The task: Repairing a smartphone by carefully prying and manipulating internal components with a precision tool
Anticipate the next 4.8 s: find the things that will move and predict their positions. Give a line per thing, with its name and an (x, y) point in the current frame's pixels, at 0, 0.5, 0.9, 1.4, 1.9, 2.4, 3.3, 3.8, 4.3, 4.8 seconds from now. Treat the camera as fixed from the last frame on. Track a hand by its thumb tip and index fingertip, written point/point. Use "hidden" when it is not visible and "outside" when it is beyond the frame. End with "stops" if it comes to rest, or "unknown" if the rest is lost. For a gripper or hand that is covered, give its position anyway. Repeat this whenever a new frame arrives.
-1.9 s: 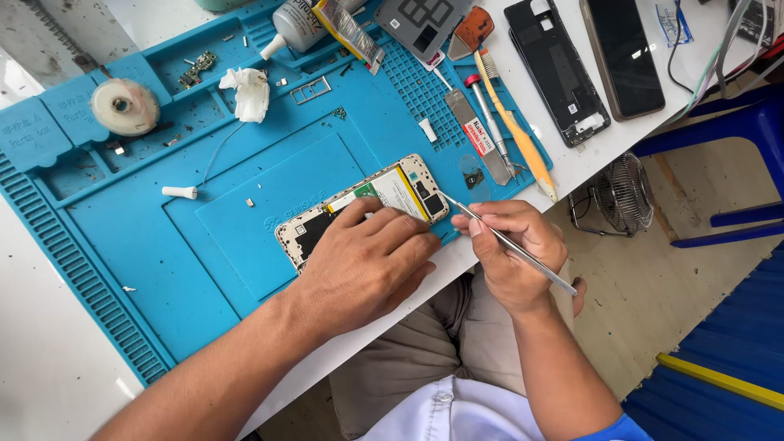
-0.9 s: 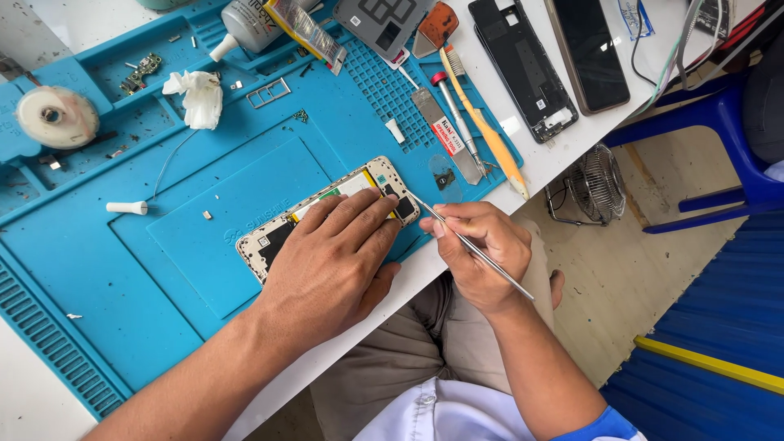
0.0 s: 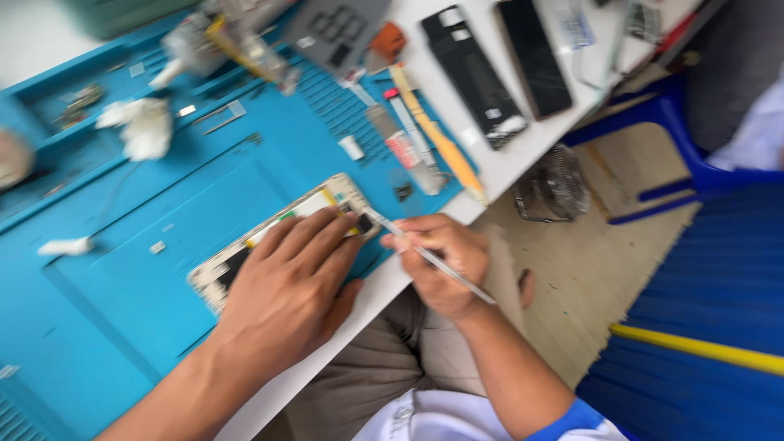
right hand: (402, 242)/(409, 246) (411, 246)/(419, 242) (400, 242)/(411, 239) (407, 239)/(399, 222) (408, 239)/(396, 224) (402, 239)/(393, 223) (395, 231)/(391, 224) (395, 224)/(389, 212) (402, 227)/(397, 213) (405, 231)/(401, 218)

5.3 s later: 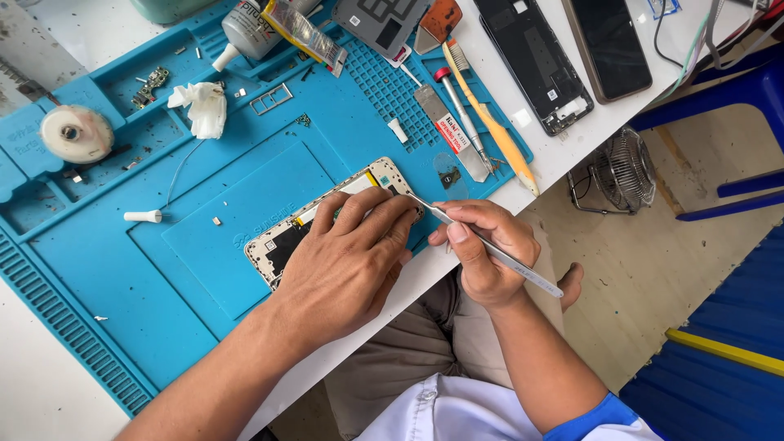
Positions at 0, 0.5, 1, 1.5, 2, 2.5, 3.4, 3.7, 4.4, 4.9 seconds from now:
metal tweezers: (486, 245) (495, 236) (482, 230) (471, 234) (466, 237) (463, 244) (462, 245) (460, 242) (458, 238) (459, 235)
left hand: (407, 255)/(413, 214) (415, 286)/(431, 254) (401, 277)/(430, 250) (334, 232)/(373, 206) (319, 223)/(365, 199) (325, 203)/(370, 193) (325, 209)/(368, 192) (327, 208)/(370, 191) (325, 210)/(368, 191) (330, 218)/(367, 191)
right hand: (458, 225)/(452, 215) (467, 212)/(460, 201) (450, 210)/(445, 196) (434, 214)/(429, 200) (428, 210)/(427, 202) (423, 211)/(421, 200) (425, 213)/(422, 201) (421, 213)/(420, 199) (417, 208)/(414, 195) (423, 210)/(421, 196)

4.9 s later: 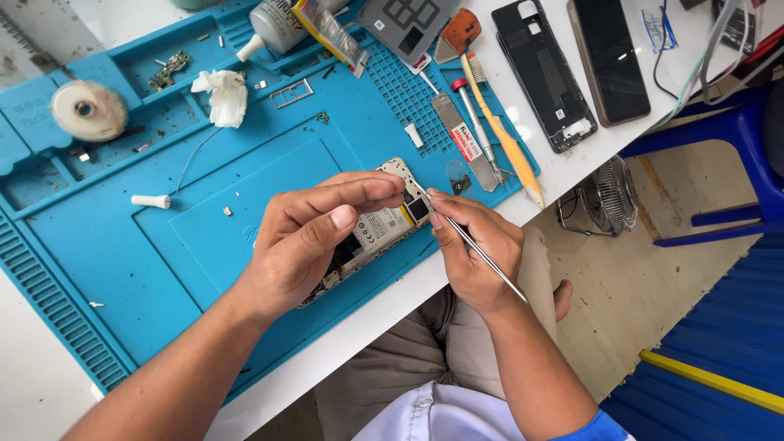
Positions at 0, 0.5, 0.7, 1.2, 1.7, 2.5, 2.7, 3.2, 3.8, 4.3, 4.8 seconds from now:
metal tweezers: (470, 243) (461, 251) (453, 254) (463, 249) (469, 241) (470, 237) (472, 236) (491, 242) (470, 238) stops
left hand: (353, 215)/(388, 192) (347, 213)/(386, 190) (346, 215)/(386, 190) (344, 213)/(384, 190) (344, 213)/(383, 189) (345, 215)/(385, 189) (345, 215)/(385, 190) (346, 215)/(389, 195) (313, 194)/(368, 181) stops
right hand: (436, 215)/(434, 202) (426, 216)/(425, 200) (423, 214)/(423, 198) (429, 218)/(430, 197) (431, 212)/(428, 192) (440, 213)/(435, 196) (442, 212)/(437, 195) (468, 224)/(466, 206) (431, 211)/(426, 192) (423, 204)/(422, 182) (427, 206)/(421, 187)

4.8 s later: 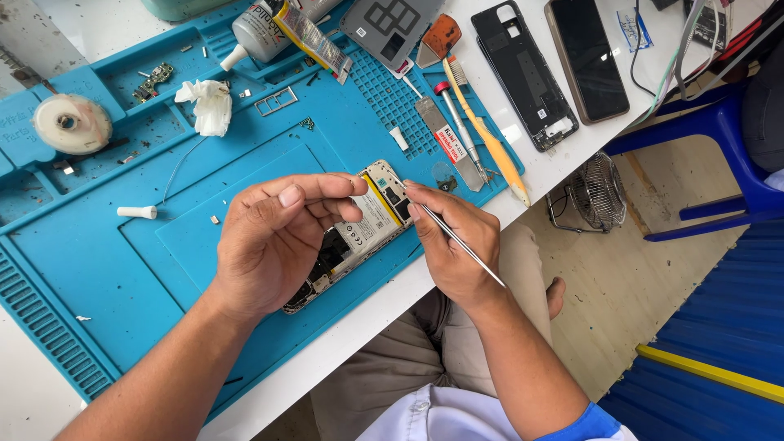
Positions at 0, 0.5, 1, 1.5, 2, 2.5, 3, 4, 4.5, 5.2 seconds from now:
metal tweezers: (453, 235) (454, 239) (454, 234) (449, 234) (455, 231) (462, 246) (491, 256) (462, 251) stops
left hand: (297, 195)/(349, 186) (298, 195)/(350, 188) (299, 197)/(348, 190) (305, 198)/(351, 190) (310, 199)/(354, 189) (400, 245)/(392, 188) (393, 257)/(379, 177) (389, 271)/(375, 202) stops
right hand: (414, 207)/(407, 189) (413, 212)/(408, 192) (422, 209)/(417, 187) (412, 207)/(407, 188) (428, 210)/(425, 184) (434, 222)/(426, 200) (469, 233)/(467, 214) (423, 222)/(425, 218) (424, 222)/(425, 214) (424, 224)/(425, 220)

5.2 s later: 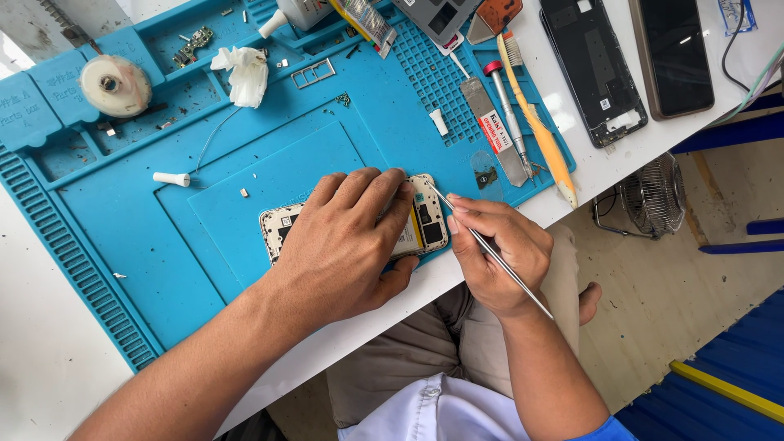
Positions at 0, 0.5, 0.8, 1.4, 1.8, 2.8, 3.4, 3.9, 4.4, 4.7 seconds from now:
metal tweezers: (491, 251) (498, 249) (488, 249) (498, 248) (498, 251) (517, 270) (521, 254) (546, 237) (515, 243) (509, 245)
opened white smartphone with exposed battery: (354, 225) (354, 224) (353, 223) (357, 224) (360, 226) (362, 230) (374, 229) (386, 239) (356, 234) (356, 233)
left hand: (410, 261)/(406, 189) (413, 262)/(409, 188) (415, 262)/(409, 191) (417, 261)/(413, 192) (417, 263)/(415, 191) (429, 243)/(434, 220) (429, 250)/(436, 229) (488, 335)/(454, 313) (436, 265)/(384, 180) (435, 258)/(385, 177)
right hand: (455, 218)/(457, 214) (457, 217)/(459, 210) (450, 217)/(452, 207) (463, 220)/(464, 211) (466, 220)/(468, 212) (462, 247)/(460, 237) (485, 245)/(476, 241) (525, 229)/(510, 221) (482, 225)/(477, 209) (471, 220)/(465, 208)

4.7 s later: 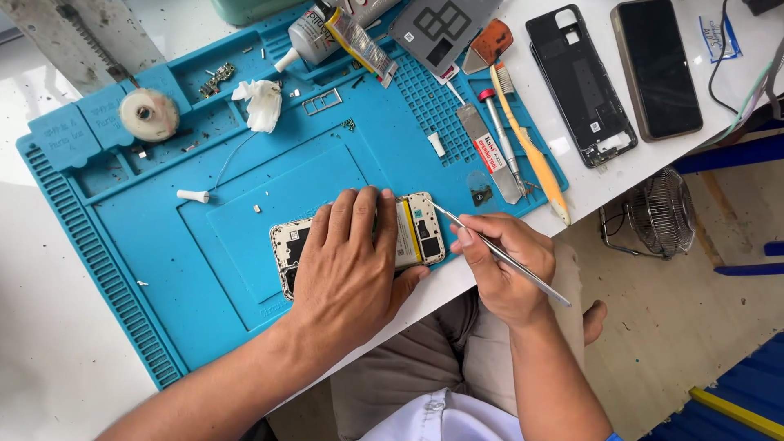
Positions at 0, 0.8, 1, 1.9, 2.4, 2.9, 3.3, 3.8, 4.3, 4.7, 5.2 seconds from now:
metal tweezers: (502, 255) (487, 255) (481, 246) (488, 258) (485, 260) (482, 259) (483, 260) (492, 265) (490, 257) (485, 259) (492, 249)
left hand: (433, 268)/(386, 191) (427, 272)/(391, 201) (424, 270)/(390, 202) (425, 269)/(375, 235) (428, 272)/(394, 204) (426, 274)/(374, 205) (427, 272)/(372, 202) (423, 271)/(413, 210) (429, 266)/(405, 228) (424, 273)/(416, 198) (422, 270)/(427, 215)
right hand: (465, 232)/(460, 220) (447, 230)/(445, 213) (450, 229)/(447, 213) (453, 235)/(452, 218) (452, 237)/(452, 218) (453, 241)/(453, 222) (454, 240)/(454, 221) (456, 242)/(459, 219) (459, 238)/(463, 216) (456, 241)/(460, 217) (469, 236)/(472, 207)

